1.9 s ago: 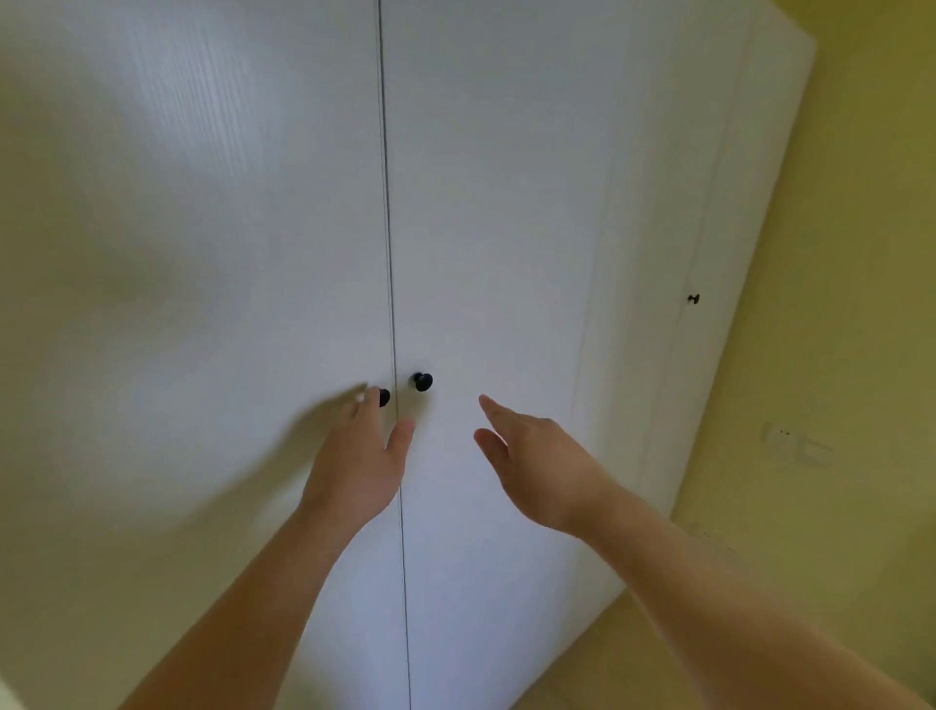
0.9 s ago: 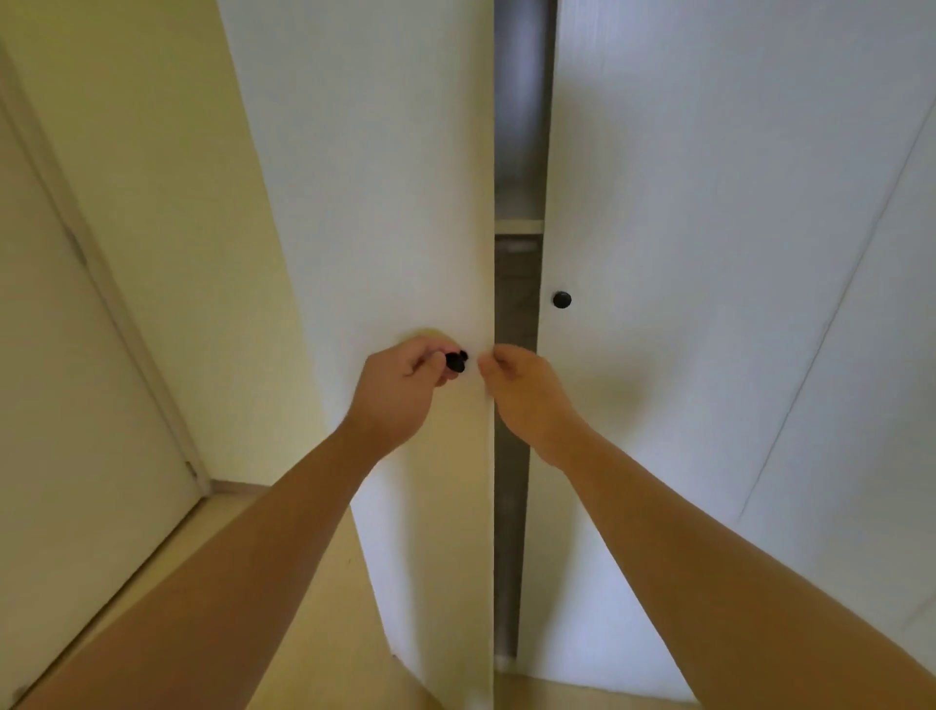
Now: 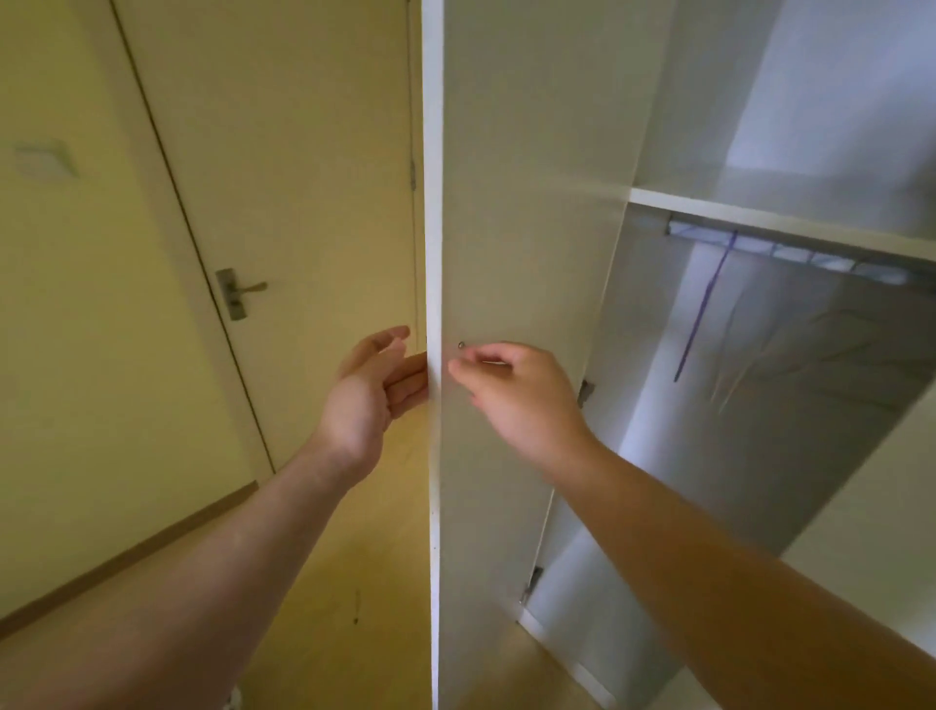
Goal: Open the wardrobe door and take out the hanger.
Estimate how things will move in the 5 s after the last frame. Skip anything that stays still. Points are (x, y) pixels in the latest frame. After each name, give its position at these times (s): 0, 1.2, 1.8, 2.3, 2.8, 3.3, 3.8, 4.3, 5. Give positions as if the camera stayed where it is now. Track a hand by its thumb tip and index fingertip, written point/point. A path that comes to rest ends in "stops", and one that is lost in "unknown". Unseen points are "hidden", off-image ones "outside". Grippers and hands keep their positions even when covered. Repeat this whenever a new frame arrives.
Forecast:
white wardrobe door with black knob: (856, 542) outside outside outside outside outside outside stops
left hand: (403, 345)/(414, 334) outside outside outside unknown
right hand: (455, 359)/(458, 352) outside outside outside unknown

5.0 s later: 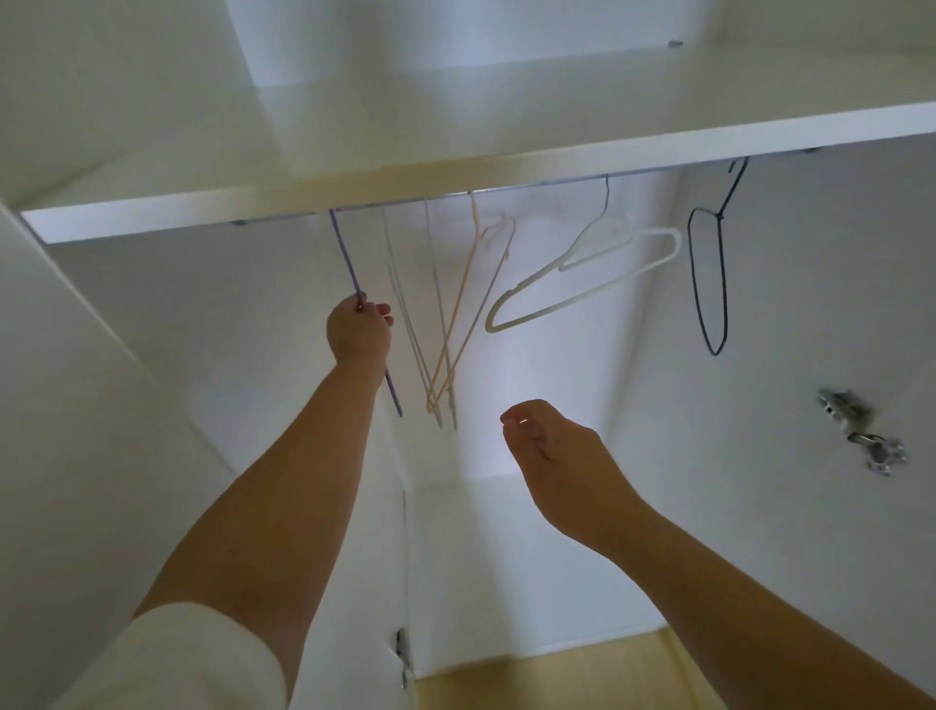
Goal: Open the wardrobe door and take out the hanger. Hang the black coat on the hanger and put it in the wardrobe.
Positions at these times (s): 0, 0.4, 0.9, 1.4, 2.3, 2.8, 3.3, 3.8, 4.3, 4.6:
purple hanger: (366, 319) (353, 320) (477, 555) outside hidden hidden hidden hidden hidden hidden
left hand: (364, 299)/(380, 302) (354, 299)/(359, 287) (481, 473)/(468, 472) (698, 629)/(655, 637) outside unknown
right hand: (514, 420)/(504, 416) (557, 442)/(543, 442) (598, 555)/(578, 539) outside unknown

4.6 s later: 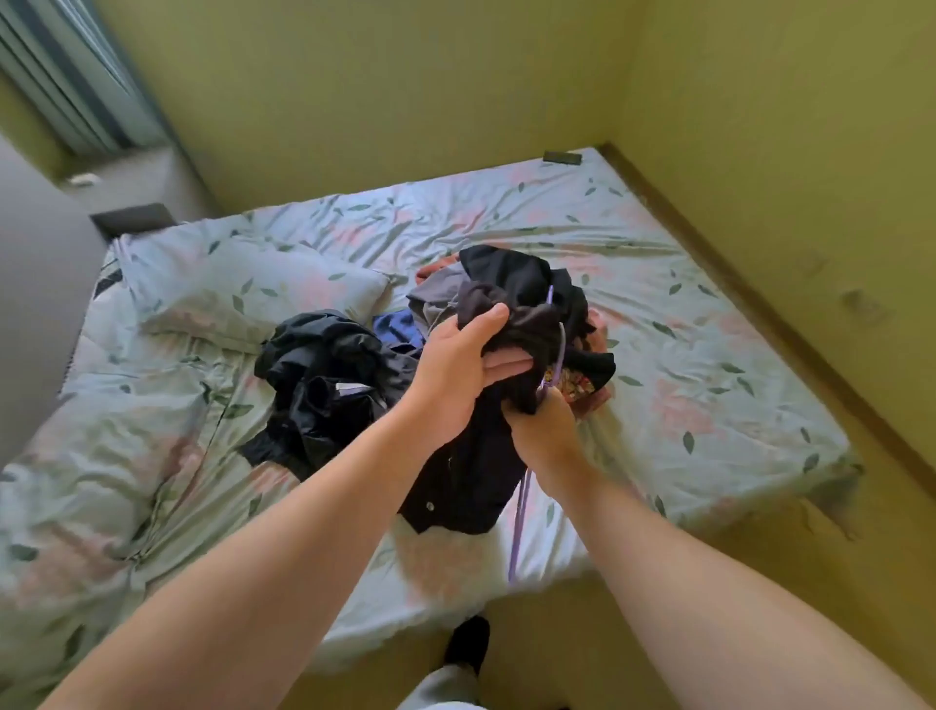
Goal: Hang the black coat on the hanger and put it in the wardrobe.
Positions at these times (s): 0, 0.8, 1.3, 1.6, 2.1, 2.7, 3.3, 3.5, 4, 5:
purple hanger: (538, 417) (622, 379) (630, 319) (672, 354) (632, 327) (677, 327) outside outside hidden hidden
black coat with white stripes: (475, 417) (481, 459) (475, 411) (506, 416) (508, 402) (578, 440) (667, 444) (737, 516) outside outside
left hand: (503, 318)/(520, 323) (467, 390)/(462, 380) (364, 268)/(377, 277) (498, 386)/(497, 289) (449, 322)/(442, 253) (526, 537)/(498, 502) (633, 347)/(664, 334) (841, 360)/(853, 363) outside outside
right hand: (505, 401)/(507, 399) (531, 380)/(561, 311) (627, 356)/(629, 323) (639, 341)/(648, 348) (599, 375)/(631, 347) (664, 358)/(696, 341) (918, 464)/outside outside unknown

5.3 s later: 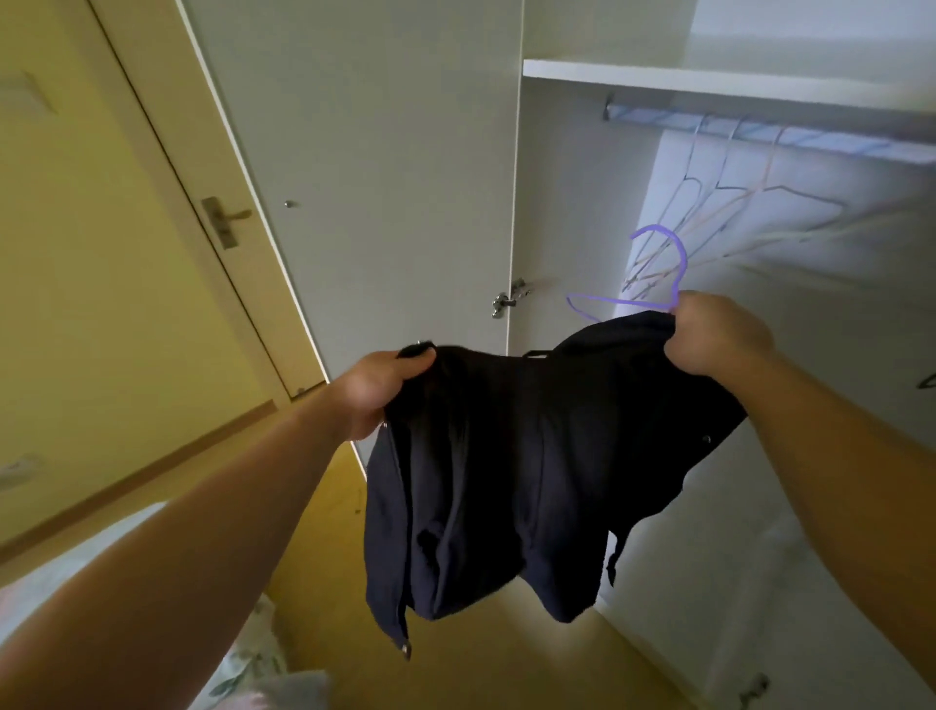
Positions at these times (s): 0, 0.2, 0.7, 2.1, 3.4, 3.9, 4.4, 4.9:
purple hanger: (665, 307) (680, 326) (625, 376) (368, 484) (253, 477) (190, 484) (267, 465) (371, 415)
black coat with white stripes: (526, 461) (527, 474) (497, 531) (315, 559) (253, 562) (253, 570) (344, 553) (427, 553)
left hand: (441, 355)/(441, 373) (464, 352)/(462, 370) (463, 399)/(479, 374) (351, 458)/(337, 423) (233, 399)/(203, 418) (143, 410)/(115, 444) (270, 411)/(226, 434) (376, 360)/(405, 410)
right hand: (685, 338)/(678, 325) (694, 359)/(689, 345) (622, 333)/(639, 382) (359, 360)/(329, 418) (376, 619)/(424, 579) (392, 429)/(391, 433) (360, 355)/(364, 369) (422, 447)/(426, 449)

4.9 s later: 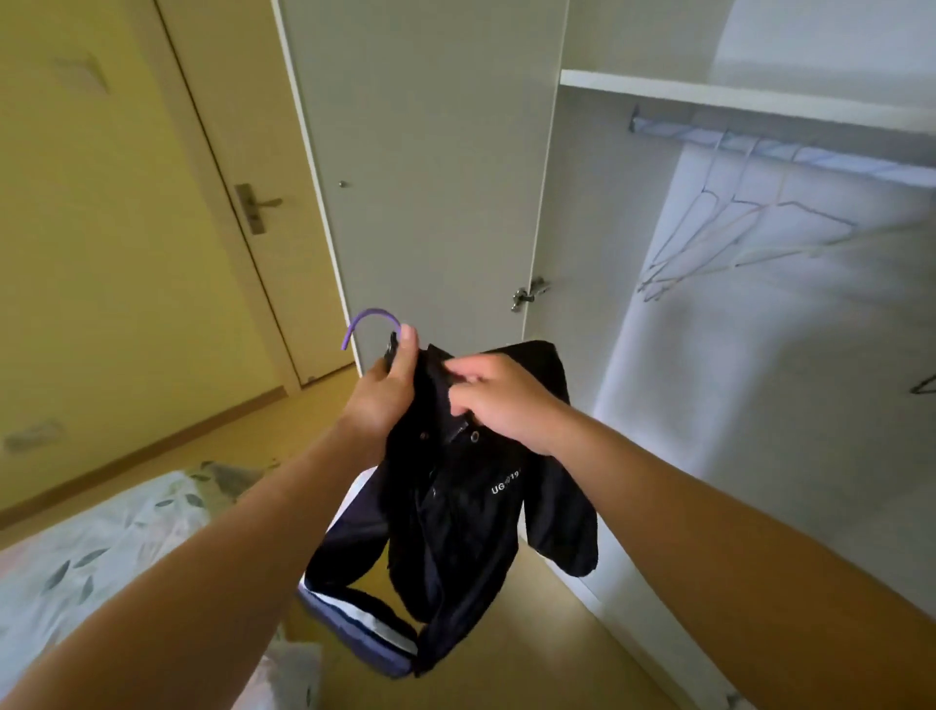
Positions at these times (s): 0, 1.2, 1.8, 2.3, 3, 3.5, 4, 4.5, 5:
purple hanger: (409, 373) (602, 280) (634, 262) (682, 265) (715, 290) (697, 274) (685, 269) (685, 269) (742, 285)
black coat with white stripes: (453, 498) (633, 394) (624, 329) (656, 344) (652, 372) (646, 357) (638, 350) (633, 343) (662, 363)
bunch of thin pale wire hangers: (731, 227) (717, 217) (731, 218) (841, 249) (801, 233) (780, 232) (765, 234) stops
white plastic hanger: (863, 256) (863, 256) (863, 256) (863, 256) (863, 256) (863, 256) (890, 249) (888, 251) (862, 264)
left hand: (420, 321)/(438, 374) (599, 295)/(606, 286) (623, 274)/(641, 267) (670, 276)/(696, 269) (690, 305)/(746, 295) (680, 285)/(699, 298) (658, 286)/(683, 286) (659, 287)/(683, 289) (711, 303)/(750, 303)
right hand: (456, 403)/(458, 405) (673, 223)/(724, 256) (710, 255)/(697, 270) (789, 283)/(781, 293) (765, 272)/(753, 281) (741, 257)/(741, 282) (833, 233)/(802, 265) (837, 256)/(822, 258) (884, 281)/(885, 300)

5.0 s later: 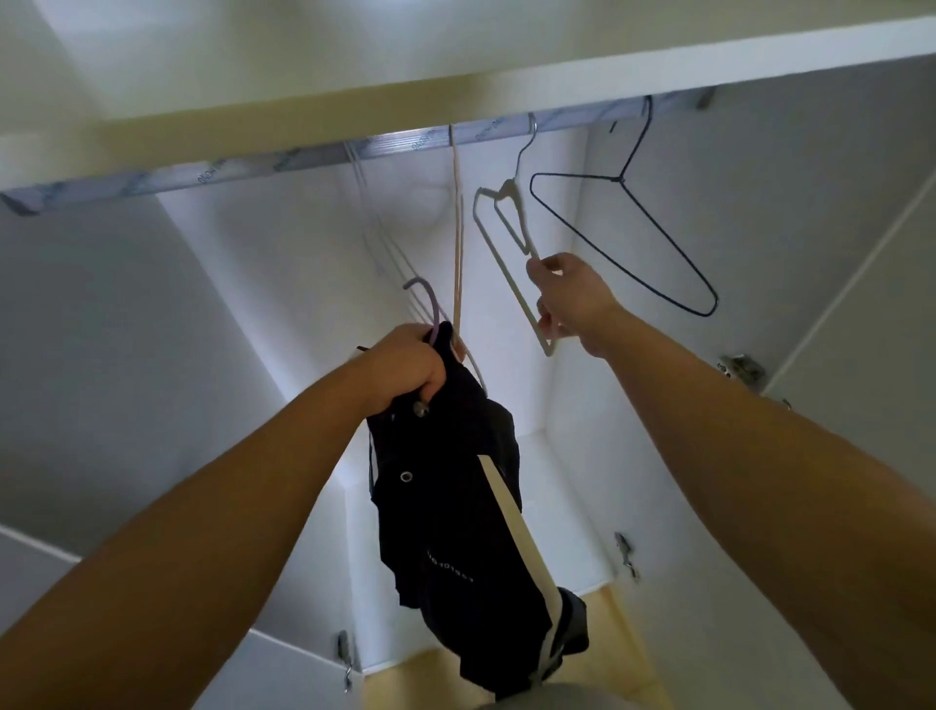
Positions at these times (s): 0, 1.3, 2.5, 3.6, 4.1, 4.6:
purple hanger: (434, 351) (487, 323) (490, 264) (522, 218) (520, 228) (520, 228)
black coat with white stripes: (461, 520) (536, 461) (492, 410) (549, 341) (512, 326) (503, 326)
bunch of thin pale wire hangers: (431, 263) (612, 229) (640, 231) stops
white plastic hanger: (512, 256) (632, 223) (677, 229) stops
left hand: (426, 397)/(459, 364) (490, 354)/(530, 316) (493, 264)/(489, 248) (447, 304)/(446, 311) (494, 253)/(492, 253) (486, 295)/(478, 287)
right hand: (534, 259)/(538, 271) (611, 250)/(620, 252) (545, 317)/(561, 324) (584, 234)/(589, 236) (599, 270)/(622, 274) (558, 317)/(563, 317)

